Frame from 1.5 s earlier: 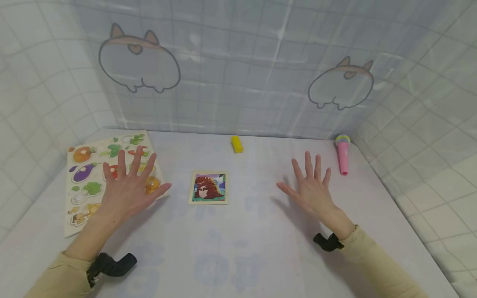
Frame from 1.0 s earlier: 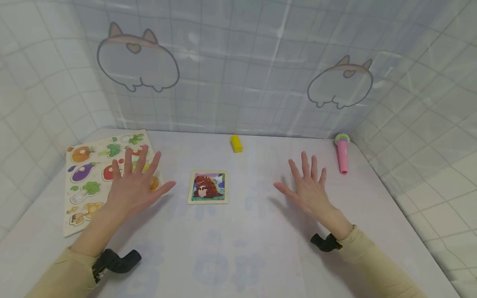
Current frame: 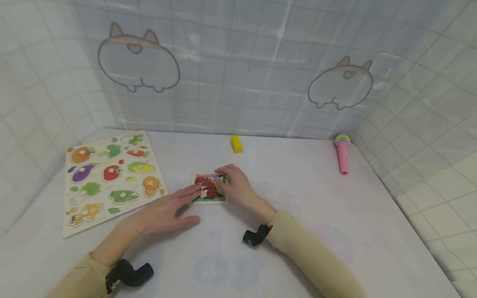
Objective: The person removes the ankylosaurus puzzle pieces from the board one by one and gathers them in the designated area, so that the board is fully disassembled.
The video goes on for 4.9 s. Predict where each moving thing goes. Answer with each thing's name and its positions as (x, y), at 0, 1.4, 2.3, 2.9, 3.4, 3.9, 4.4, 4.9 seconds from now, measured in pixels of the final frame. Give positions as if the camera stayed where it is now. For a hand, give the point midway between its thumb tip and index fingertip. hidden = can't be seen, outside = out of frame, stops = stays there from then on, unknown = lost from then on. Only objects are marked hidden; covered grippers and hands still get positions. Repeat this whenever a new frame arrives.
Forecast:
purple and red-brown corner puzzle piece: (201, 179) (200, 178) (200, 179) (200, 179) (200, 177) (201, 176) (215, 172) (240, 172)
right hand: (209, 177) (193, 178) (193, 178) (193, 177) (192, 177) (194, 175) (207, 170) (231, 170)

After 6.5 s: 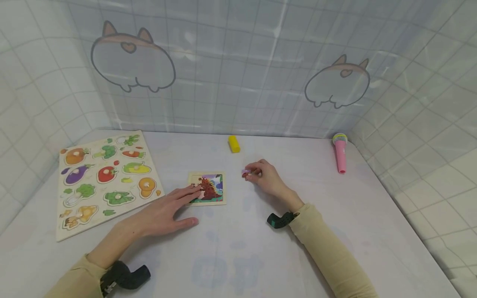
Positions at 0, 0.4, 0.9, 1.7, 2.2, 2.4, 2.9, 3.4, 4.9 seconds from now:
right hand: (239, 174) (240, 174) (240, 174) (241, 170) (212, 171) (202, 175) (199, 179) stops

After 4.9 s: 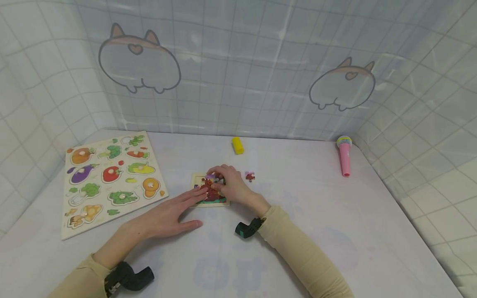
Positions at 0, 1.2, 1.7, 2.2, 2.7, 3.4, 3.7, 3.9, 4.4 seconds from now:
lilac and brown edge puzzle piece: (211, 177) (210, 180) (209, 180) (210, 176) (221, 173) (262, 171) (265, 173) stops
right hand: (202, 181) (205, 179) (204, 178) (205, 176) (216, 172) (258, 169) (262, 171) stops

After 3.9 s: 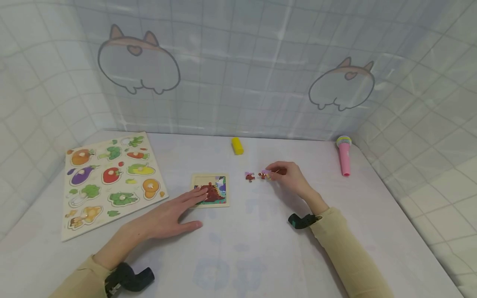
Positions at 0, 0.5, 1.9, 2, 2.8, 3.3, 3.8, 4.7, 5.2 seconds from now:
right hand: (262, 173) (262, 174) (261, 176) (261, 176) (262, 177) (258, 170) (216, 177) (213, 183) (213, 183)

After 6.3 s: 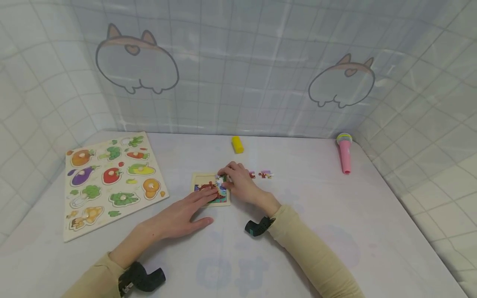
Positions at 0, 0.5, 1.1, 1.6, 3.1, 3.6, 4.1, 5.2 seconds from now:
white and green corner puzzle piece: (221, 179) (220, 177) (221, 178) (227, 174) (284, 173) stops
right hand: (213, 180) (211, 180) (213, 180) (219, 173) (280, 171) stops

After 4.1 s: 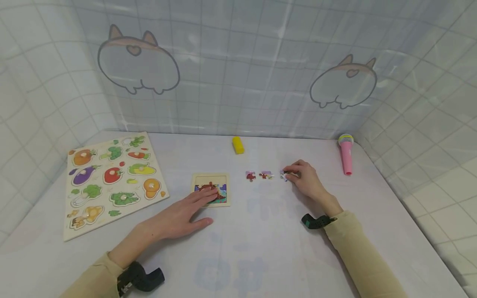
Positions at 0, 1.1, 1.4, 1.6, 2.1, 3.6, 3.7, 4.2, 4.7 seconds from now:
right hand: (280, 174) (279, 175) (279, 173) (269, 168) (198, 183) (194, 190) stops

